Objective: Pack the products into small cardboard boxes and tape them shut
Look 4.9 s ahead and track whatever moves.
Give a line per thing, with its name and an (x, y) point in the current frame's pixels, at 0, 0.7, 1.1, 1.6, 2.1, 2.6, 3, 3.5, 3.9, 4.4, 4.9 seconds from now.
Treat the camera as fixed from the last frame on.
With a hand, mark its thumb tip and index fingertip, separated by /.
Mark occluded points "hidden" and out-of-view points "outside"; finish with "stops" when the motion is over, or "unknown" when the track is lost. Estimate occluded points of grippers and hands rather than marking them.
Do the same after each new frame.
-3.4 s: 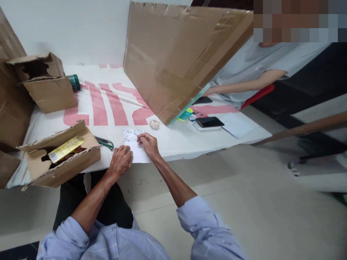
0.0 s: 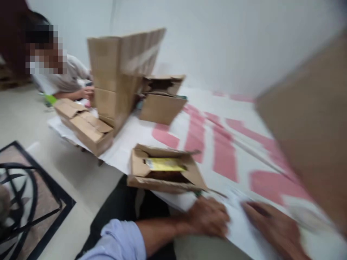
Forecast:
left hand: (223, 231)/(223, 234) (229, 204)/(236, 203) (232, 205)/(233, 208) (229, 203)/(227, 205) (229, 222)/(236, 221) (225, 224)/(233, 224) (226, 225)/(233, 223) (226, 226)/(234, 224) stops

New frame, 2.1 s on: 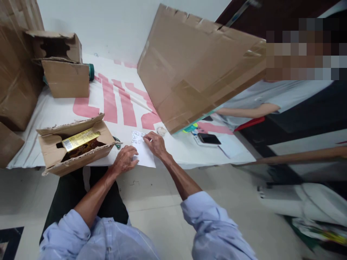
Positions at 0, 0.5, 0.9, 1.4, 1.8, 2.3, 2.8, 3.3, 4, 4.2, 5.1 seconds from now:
left hand: (137, 160)/(139, 158) (136, 163)/(139, 160) (136, 163)/(139, 159) (137, 163)/(139, 159) (137, 163)/(140, 157) (136, 163)/(140, 157) (136, 163)/(139, 157) (141, 159)/(143, 152) stops

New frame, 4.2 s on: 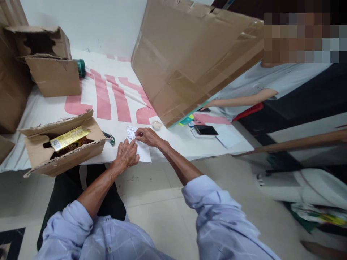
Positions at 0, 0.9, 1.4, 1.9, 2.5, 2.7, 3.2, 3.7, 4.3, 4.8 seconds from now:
left hand: (137, 156)/(138, 150) (137, 156)/(138, 148) (137, 156)/(137, 150) (137, 156)/(136, 151) (137, 155)/(136, 153) (136, 154)/(136, 154) (136, 154)/(135, 154) (135, 154)/(135, 153) (135, 154)/(135, 154) (126, 143)/(129, 140)
right hand: (137, 138)/(136, 138) (137, 137)/(136, 139) (138, 136)/(136, 138) (140, 135)/(137, 136) (139, 134)/(136, 134) (137, 136)/(135, 137) (137, 138)/(135, 137) (138, 136)/(134, 137) (139, 134)/(136, 135) (147, 131)/(146, 132)

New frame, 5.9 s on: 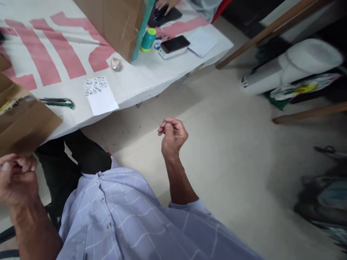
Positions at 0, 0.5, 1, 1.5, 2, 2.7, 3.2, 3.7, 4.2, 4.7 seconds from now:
small open cardboard box: (22, 119) (22, 119) (15, 140) (17, 147) (12, 158) (17, 160) (7, 161) outside outside hidden
yellow snack box: (12, 105) (12, 105) (12, 105) (12, 105) (12, 105) (12, 105) (12, 105) (19, 143) outside outside
left hand: (17, 162)/(16, 159) outside (13, 165)/outside (18, 168)/outside (25, 178)/outside (23, 180)/outside (16, 185)/outside (14, 184)/outside (2, 161)/outside outside
right hand: (167, 122)/(164, 121) (143, 122)/(141, 124) (41, 124)/(20, 115) (45, 133)/(37, 136) (32, 152)/(41, 155) (48, 134)/(45, 122) (51, 116)/(48, 111) (42, 136)/(33, 128) outside outside

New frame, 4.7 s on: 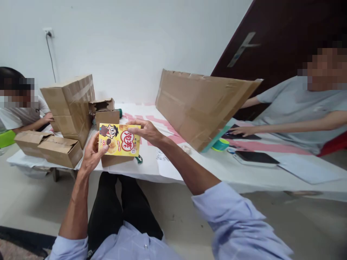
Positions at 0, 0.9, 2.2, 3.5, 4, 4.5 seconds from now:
small open cardboard box: (117, 158) (117, 158) (117, 158) (111, 152) (114, 161) (115, 155)
yellow snack box: (119, 140) (118, 143) (110, 131) (131, 124) (115, 123) (115, 123)
left hand: (108, 146)/(103, 131) (103, 152)/(101, 142) (108, 142)/(102, 138) (98, 160)/(98, 160) (101, 163)/(99, 162) unknown
right hand: (127, 130)/(126, 128) (131, 125)/(126, 120) (117, 137)/(118, 130) (134, 131)/(139, 129) (118, 129)/(123, 126) (133, 154)/(134, 152)

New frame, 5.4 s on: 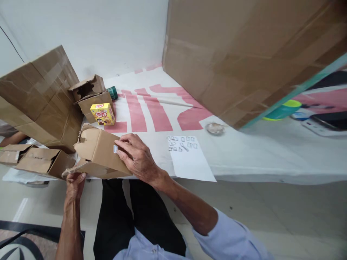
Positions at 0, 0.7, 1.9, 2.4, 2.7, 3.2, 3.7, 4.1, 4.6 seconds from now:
right hand: (118, 149)/(109, 144) (118, 152)/(114, 153) (118, 150)/(118, 154) (117, 150)/(119, 154) (116, 149)/(117, 152) (115, 149)/(115, 150) stops

